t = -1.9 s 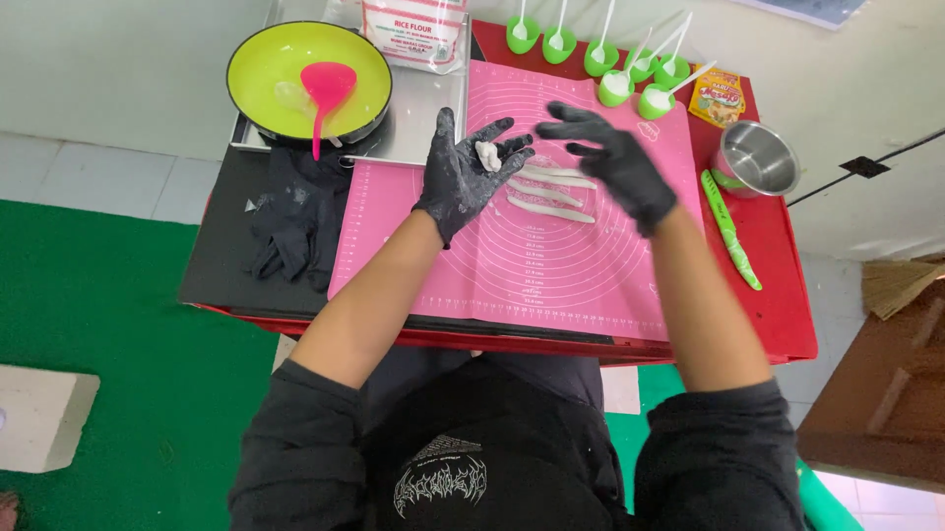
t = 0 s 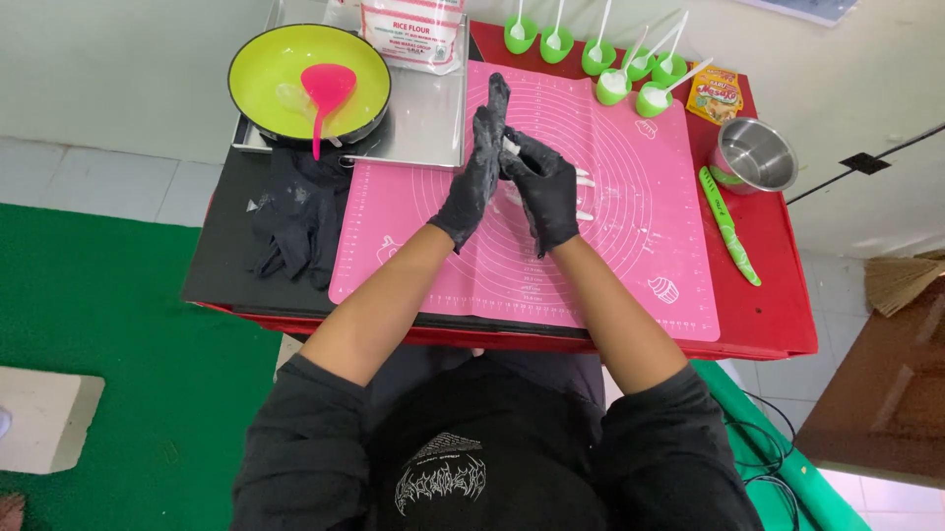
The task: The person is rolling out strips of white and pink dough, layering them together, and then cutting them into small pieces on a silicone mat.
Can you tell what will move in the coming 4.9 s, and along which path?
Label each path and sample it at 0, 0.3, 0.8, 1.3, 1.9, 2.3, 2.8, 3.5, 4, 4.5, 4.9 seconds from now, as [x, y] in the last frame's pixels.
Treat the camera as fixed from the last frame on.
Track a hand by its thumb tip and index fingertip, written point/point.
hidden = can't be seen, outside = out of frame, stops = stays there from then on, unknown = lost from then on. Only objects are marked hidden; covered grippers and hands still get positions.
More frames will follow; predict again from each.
small piece of white dough: [511, 146] [521, 155] [536, 133] [524, 159] [508, 159] [516, 159] [500, 132] [474, 141] [474, 128] [473, 116] [473, 107]
left hand: [494, 135]/[502, 106] [512, 158]/[516, 130] [528, 145]/[537, 130] [515, 173]/[518, 166] [505, 155]/[504, 155] [526, 159]/[523, 154] [519, 145]/[499, 123] [467, 125]/[479, 115] [402, 92]/[429, 95] [440, 102]/[456, 107] [461, 110]/[451, 90]
right hand: [500, 152]/[508, 134] [515, 156]/[517, 146] [551, 133]/[539, 125] [513, 153]/[520, 143] [501, 169]/[506, 133] [500, 164]/[512, 149] [518, 165]/[512, 148] [550, 145]/[534, 130] [497, 90]/[489, 77] [482, 84]/[478, 80] [495, 113]/[488, 103]

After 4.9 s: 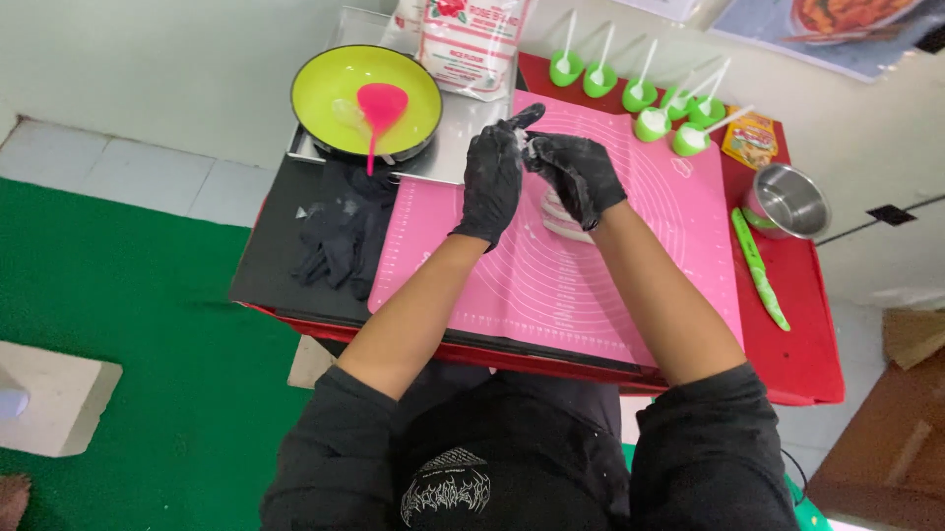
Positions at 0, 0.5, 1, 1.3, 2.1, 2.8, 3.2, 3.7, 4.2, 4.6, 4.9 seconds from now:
small piece of white dough: [523, 142] [551, 146] [679, 237] [662, 255] [675, 270] [675, 270] [675, 270] [675, 270] [675, 270] [675, 271] [667, 267]
left hand: [507, 142]/[501, 123] [537, 171]/[537, 149] [576, 167]/[577, 133] [573, 169]/[571, 134] [565, 164]/[556, 128] [542, 162]/[539, 121] [564, 168]/[543, 120] [568, 176]/[541, 125] [575, 176]/[550, 139] [571, 176]/[541, 125] [572, 181]/[543, 129]
right hand: [546, 151]/[540, 140] [547, 154]/[552, 144] [673, 234]/[673, 222] [666, 259]/[659, 247] [703, 236]/[693, 215] [635, 223]/[661, 184] [637, 226]/[664, 188] [641, 234]/[649, 201] [677, 222]/[681, 201] [661, 273]/[674, 266] [652, 268]/[659, 254]

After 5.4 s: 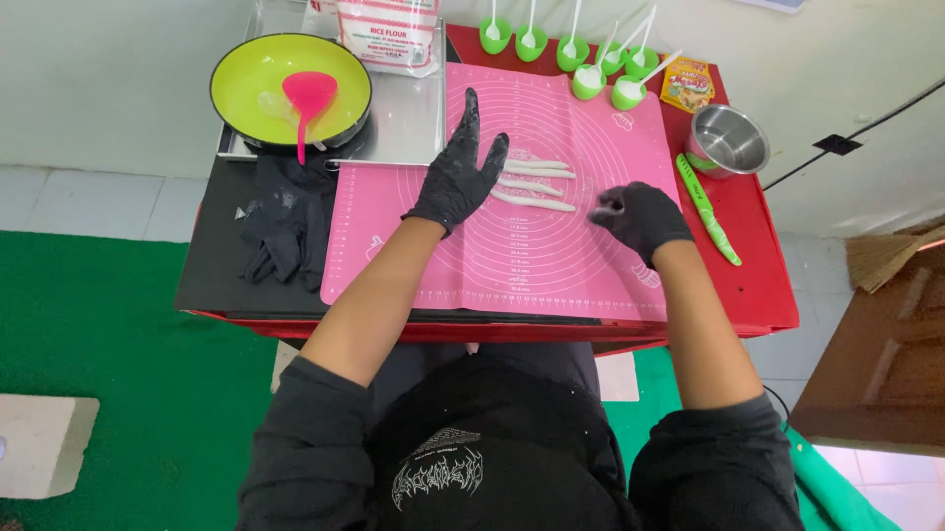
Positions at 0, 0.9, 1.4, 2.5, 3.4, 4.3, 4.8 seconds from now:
left hand: [504, 140]/[470, 90] [500, 137]/[481, 98] [491, 144]/[493, 113] [496, 132]/[473, 87] stops
right hand: [587, 212]/[602, 205] [614, 205]/[616, 189] [599, 152]/[607, 132] [578, 176]/[593, 142] [576, 182]/[588, 142] [575, 185]/[586, 138] [574, 173]/[587, 128]

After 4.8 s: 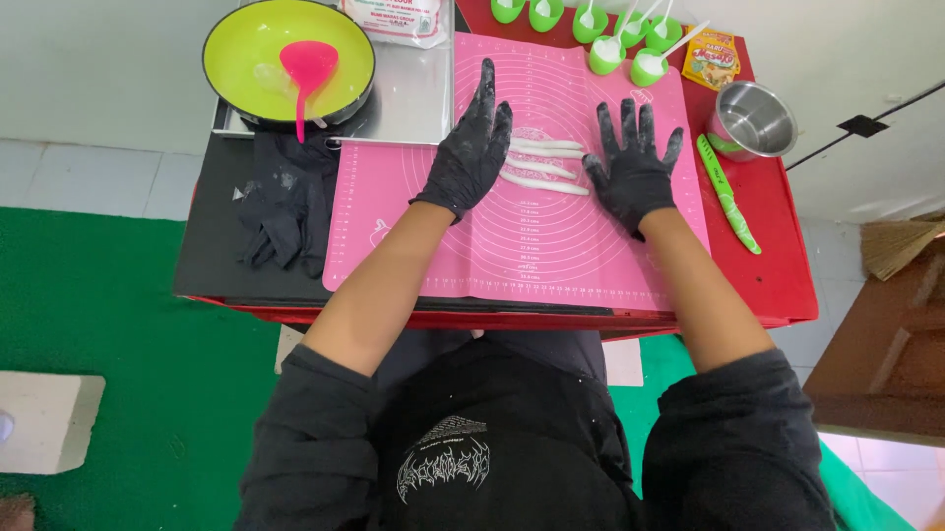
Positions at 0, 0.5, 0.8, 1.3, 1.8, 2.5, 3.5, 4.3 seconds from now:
right hand: [588, 155]/[603, 107] [589, 164]/[601, 115] [573, 198]/[582, 142] [605, 143]/[605, 105] [584, 185]/[586, 133] [617, 121]/[632, 93] [689, 152]/[665, 100] [596, 174]/[599, 124]

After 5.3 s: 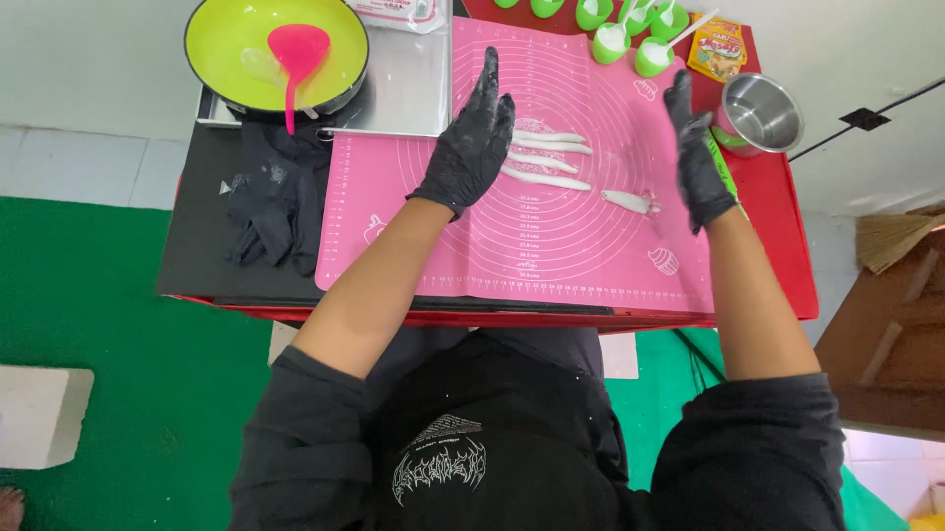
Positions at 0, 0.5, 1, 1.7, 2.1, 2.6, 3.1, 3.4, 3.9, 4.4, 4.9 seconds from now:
left hand: [511, 105]/[490, 51] [511, 106]/[490, 52] [509, 106]/[490, 54] [514, 110]/[495, 57] [515, 112]/[494, 57] [516, 112]/[495, 58] [519, 113]/[500, 59] [555, 143]/[564, 104] [626, 184]/[618, 183] [621, 185]/[617, 186] [612, 187]/[613, 184]
right hand: [698, 131]/[665, 88] [596, 170]/[605, 116] [658, 156]/[646, 124] [631, 202]/[632, 185] [635, 206]/[637, 186] [618, 209]/[618, 180] [628, 195]/[627, 180] [648, 207]/[646, 187] [638, 199]/[642, 191] [628, 201]/[631, 192] [625, 207]/[630, 195]

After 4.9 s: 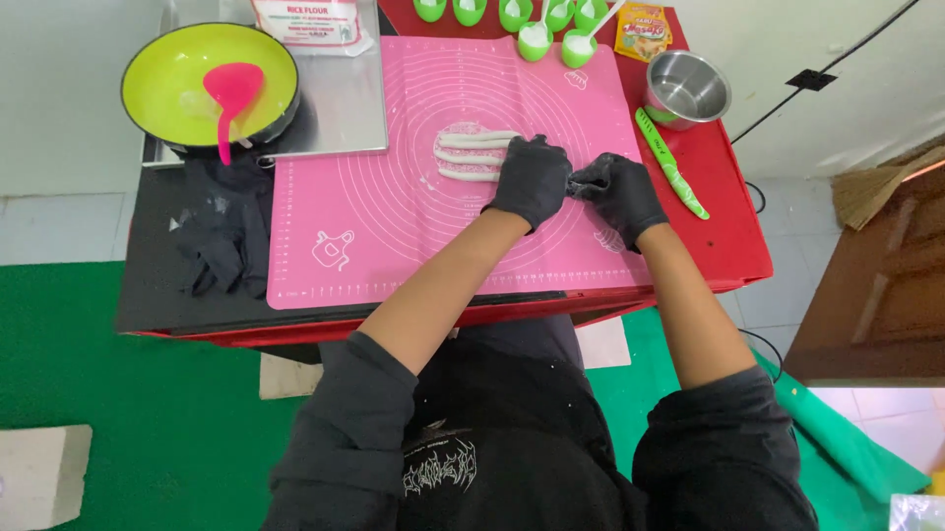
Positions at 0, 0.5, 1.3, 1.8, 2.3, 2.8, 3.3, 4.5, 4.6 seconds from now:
small piece of white dough: [576, 185] [576, 187] [583, 203] [576, 210] [575, 213] [578, 214] [594, 168] [557, 156] [559, 156]
left hand: [556, 175]/[557, 173] [560, 178]/[552, 172] [565, 190]/[558, 186] [570, 213]/[561, 202] [573, 209]/[567, 199] [560, 201]/[558, 205] [580, 171]/[581, 185] [552, 147]/[568, 138] [555, 150]/[570, 139]
right hand: [573, 193]/[576, 181] [563, 193]/[566, 182] [573, 210]/[573, 193] [579, 223]/[577, 199] [583, 221]/[580, 216] [713, 117]/[707, 86] [724, 136]/[676, 105] [621, 175]/[574, 129] [607, 184]/[559, 149]

